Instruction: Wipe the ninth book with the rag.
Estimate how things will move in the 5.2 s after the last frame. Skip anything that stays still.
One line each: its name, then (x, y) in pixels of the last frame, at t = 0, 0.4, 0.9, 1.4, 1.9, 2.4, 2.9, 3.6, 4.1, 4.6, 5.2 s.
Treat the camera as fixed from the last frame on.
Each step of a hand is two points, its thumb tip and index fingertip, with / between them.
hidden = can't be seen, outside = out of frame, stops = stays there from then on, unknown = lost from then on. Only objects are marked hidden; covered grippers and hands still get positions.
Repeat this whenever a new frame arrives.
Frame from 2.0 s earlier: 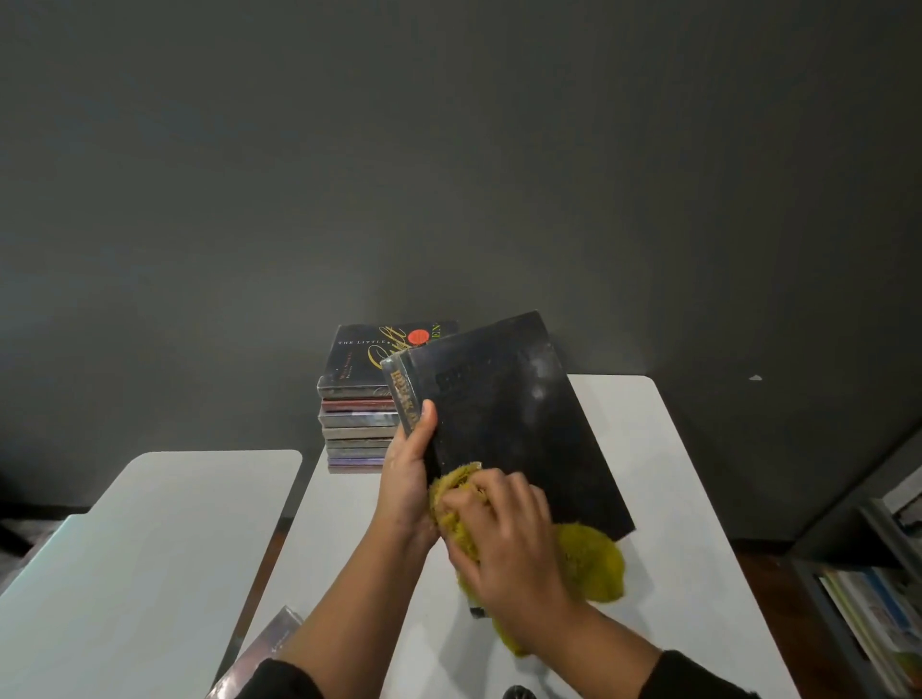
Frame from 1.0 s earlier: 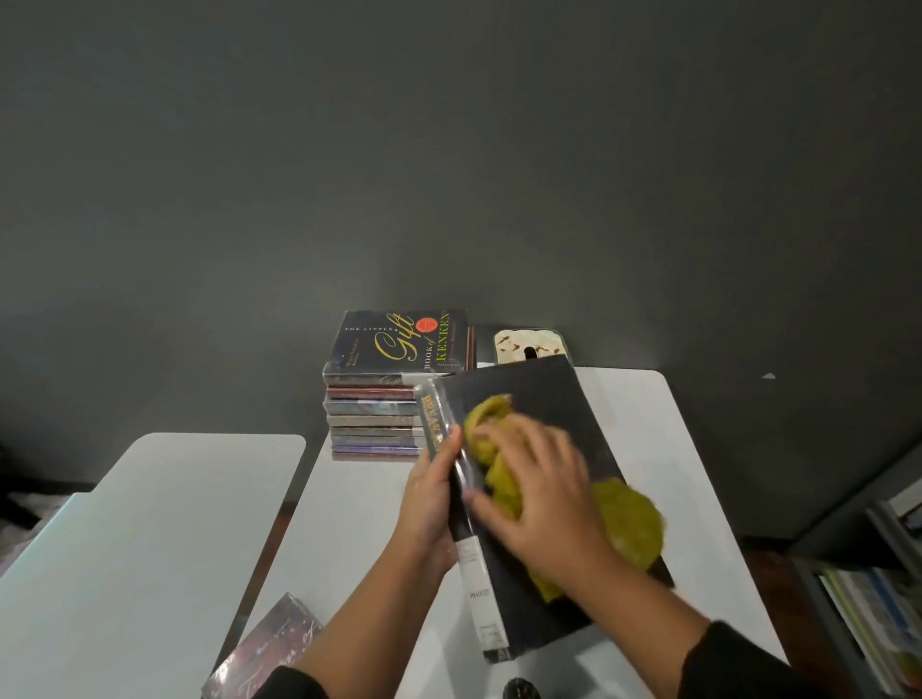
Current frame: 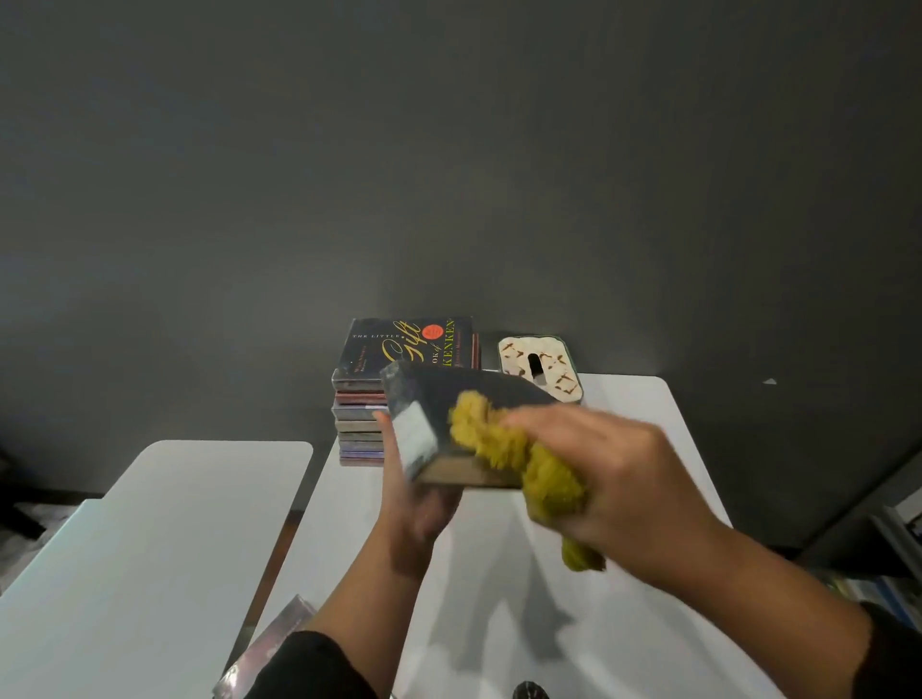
black hardcover book: (468, 418) (539, 384) (566, 463) (552, 462) (509, 442) (536, 475) (525, 458) (548, 497) (515, 522) (491, 527) (489, 531)
yellow-green rag: (533, 468) (684, 393) (670, 419) (642, 418) (606, 424) (613, 414) (564, 461) (635, 507) (627, 555) (613, 574) (657, 604)
left hand: (408, 418)/(455, 408) (458, 428)/(461, 409) (497, 435)/(531, 433) (461, 426)/(517, 429) (421, 414)/(478, 412) (453, 425)/(509, 435) (451, 418)/(499, 422) (479, 554)/(506, 489) (443, 552)/(447, 493) (410, 530)/(406, 511) (410, 543)/(396, 511)
right hand: (524, 495)/(495, 419) (619, 350)/(648, 296) (626, 374)/(647, 346) (635, 386)/(629, 343) (600, 408)/(590, 360) (604, 384)/(595, 339) (559, 440)/(558, 391) (633, 441)/(607, 443) (599, 507)/(591, 497) (578, 546)/(572, 519) (614, 545)/(624, 527)

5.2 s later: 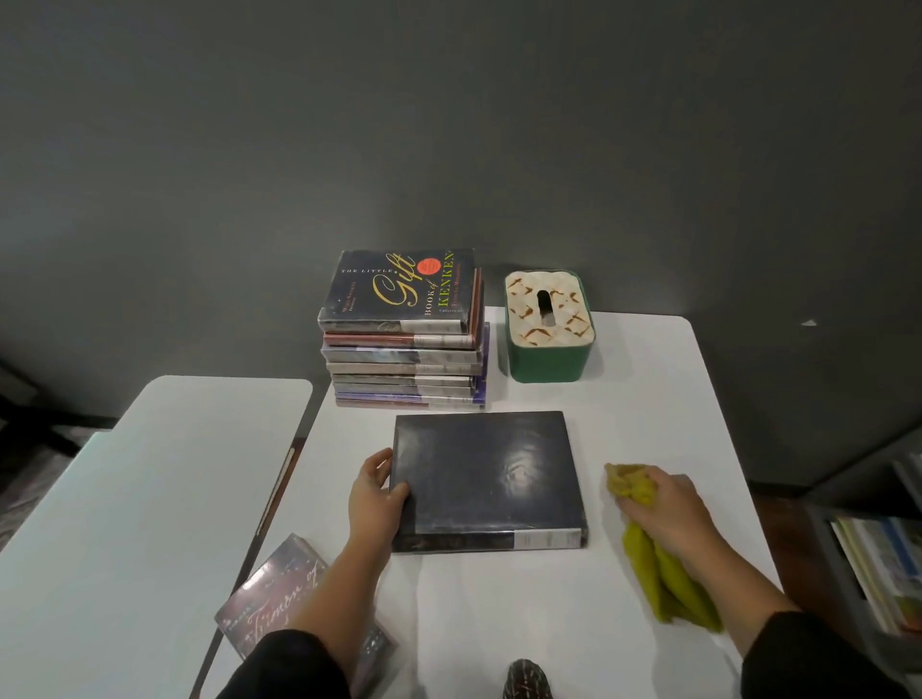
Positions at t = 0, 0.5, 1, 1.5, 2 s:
green tissue box with cream lid: (547, 323) (547, 323) (547, 323) (549, 317) (625, 322)
left hand: (405, 486)/(392, 454) (392, 480)/(379, 451) (348, 473)/(341, 459) (348, 438)/(339, 421) (359, 417)/(342, 400)
right hand: (615, 497)/(628, 478) (602, 444)/(606, 427) (541, 381)/(555, 341) (515, 356)/(532, 311) (589, 363)/(611, 319)

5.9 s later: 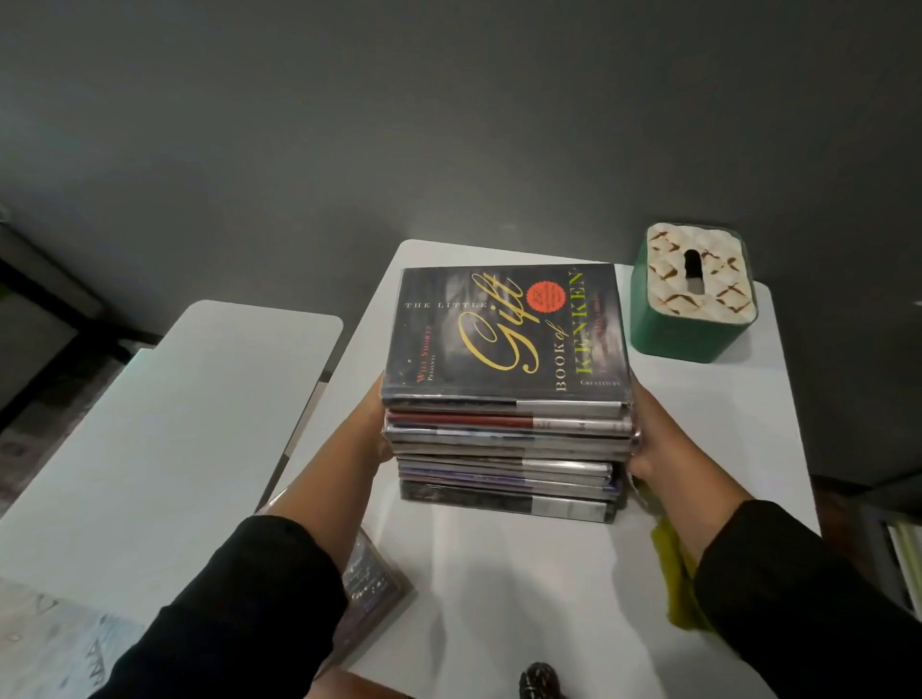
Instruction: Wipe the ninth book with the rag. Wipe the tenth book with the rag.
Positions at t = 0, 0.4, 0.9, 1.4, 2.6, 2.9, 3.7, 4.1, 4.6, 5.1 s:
black hardcover book: (507, 502) (507, 502) (507, 502) (500, 488) (488, 362) (491, 350) (484, 330) (466, 343) stops
stack of books with KenKen cover: (507, 382) (510, 385) (509, 385) (510, 380) (494, 255) (498, 245) (498, 235) (490, 243) stops
red Timon of Athens paperback: (360, 584) (360, 584) (360, 584) (360, 584) (360, 584) (360, 584) (360, 584) (360, 584) (360, 584) (323, 564)
left hand: (383, 346)/(444, 353) (424, 400)/(428, 414) (423, 523)/(422, 460) (435, 489)/(417, 447) (427, 335)/(417, 320) (432, 326)/(419, 307) (436, 324)/(419, 303) (427, 350)/(413, 319) (364, 437)/(346, 407) (278, 551)/(238, 554)
right hand: (594, 356)/(566, 377) (606, 387)/(603, 384) (573, 538)/(591, 455) (561, 515)/(601, 459) (538, 366)/(574, 330) (538, 356)/(576, 320) (537, 346)/(573, 313) (539, 349)/(582, 313) (488, 433)/(510, 386) (379, 533)/(376, 503)

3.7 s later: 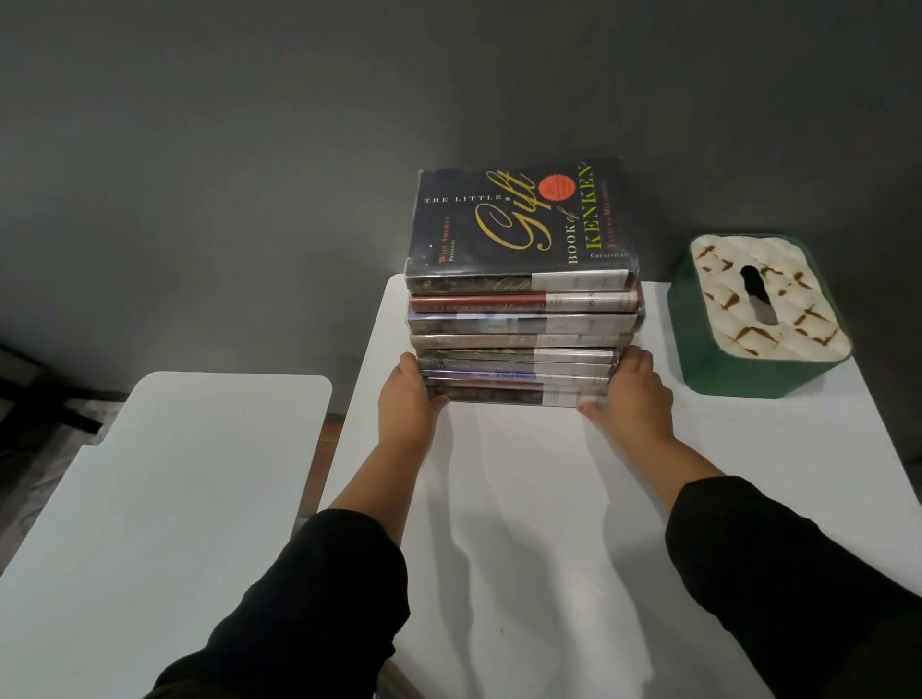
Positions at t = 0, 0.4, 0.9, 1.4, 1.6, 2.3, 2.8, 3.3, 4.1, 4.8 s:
black hardcover book: (516, 395) (503, 425) stops
yellow-green rag: (789, 533) (789, 533) (789, 533) (789, 533) (789, 533) (789, 533) (789, 533) (732, 551) (635, 512) (666, 462)
red Timon of Athens paperback: outside outside outside outside outside outside outside (710, 655) (718, 519) (715, 523)
left hand: (450, 386)/(426, 361) (445, 422)/(422, 383) (391, 571)/(360, 527) outside outside outside outside/(581, 663) (624, 636)/(714, 570) (645, 495)/(791, 530) (643, 486)/(791, 514)
right hand: (575, 398)/(612, 353) (582, 406)/(628, 356) (549, 539)/(567, 473) outside/(420, 660) outside/(408, 681) outside (731, 664)/(739, 587) (801, 641)/(795, 541) (723, 683)/(770, 592) (743, 553)/(823, 485)

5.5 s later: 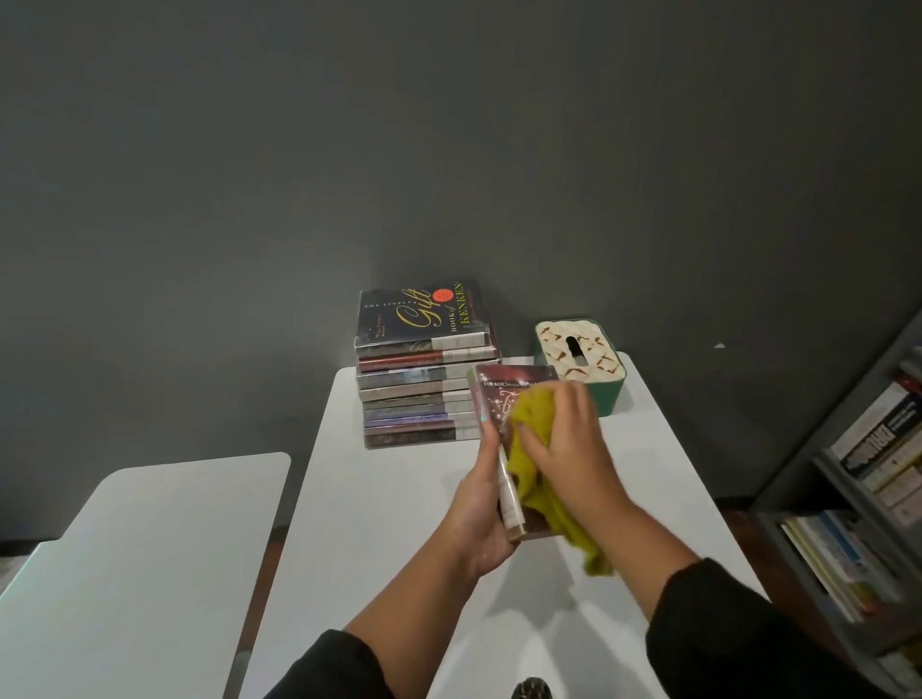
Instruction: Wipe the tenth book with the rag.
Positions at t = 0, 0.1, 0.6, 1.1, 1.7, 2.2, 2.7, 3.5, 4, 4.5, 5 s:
yellow-green rag: (537, 468) (560, 455) (567, 448) (546, 433) (511, 450) (526, 456) (502, 494) (510, 481) (605, 427) (512, 444) (494, 461)
red Timon of Athens paperback: (519, 447) (539, 455) (546, 461) (550, 476) (555, 484) (527, 462) (508, 440) (487, 431) (523, 451) (535, 433) (530, 433)
left hand: (491, 422)/(550, 432) (501, 425)/(552, 431) (545, 504)/(541, 441) (542, 520)/(550, 455) (548, 529)/(563, 472) (517, 427)/(552, 435) (484, 429)/(528, 440) (449, 418)/(498, 429) (453, 414)/(506, 425) (458, 404)/(514, 409) (470, 416)/(508, 419)
right hand: (516, 416)/(538, 383) (541, 402)/(563, 374) (551, 396)/(569, 373) (518, 394)/(530, 365) (480, 419)/(491, 383) (507, 417)/(529, 384) (481, 461)/(495, 423) (487, 516)/(496, 433) (575, 383)/(616, 348) (494, 416)/(509, 363) (471, 442)/(490, 381)

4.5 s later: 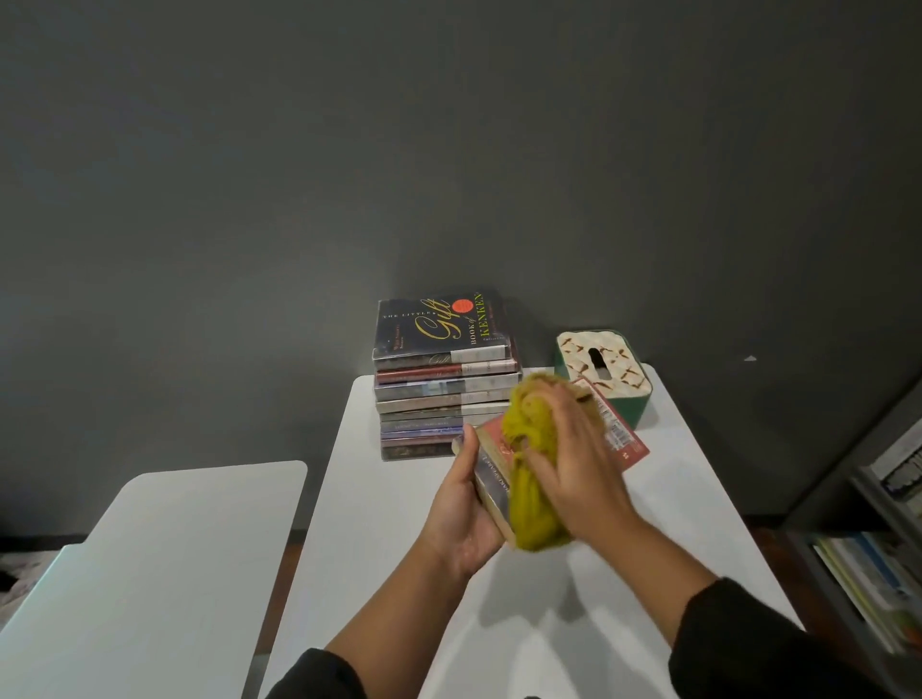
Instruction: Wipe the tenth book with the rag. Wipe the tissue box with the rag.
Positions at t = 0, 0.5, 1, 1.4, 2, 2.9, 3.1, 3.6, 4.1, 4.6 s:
yellow-green rag: (534, 464) (514, 480) (571, 353) (523, 328) (507, 328) (510, 337) (524, 343) (640, 362) (661, 411) (671, 428)
green tissue box with cream lid: (604, 372) (604, 372) (604, 372) (604, 372) (604, 372) (604, 372) (604, 372) (604, 372) (617, 344) (625, 355)
red Timon of Athens paperback: (559, 454) (554, 453) (506, 345) (449, 309) (438, 319) stops
left hand: (479, 424)/(538, 429) (491, 435)/(530, 438) (473, 393)/(490, 330) (415, 326)/(429, 286) (411, 363)/(412, 305) (405, 357)/(402, 302) (418, 343)/(391, 290) (557, 306)/(530, 281) (578, 360)/(563, 371) (587, 374)/(579, 381)
right hand: (516, 437)/(533, 381) (492, 463)/(512, 400) (579, 289)/(582, 298) (511, 297)/(531, 280) (489, 314)/(523, 281) (484, 326)/(511, 295) (499, 322)/(534, 293) (618, 320)/(662, 309) (646, 370)/(661, 365) (656, 390)/(668, 381)

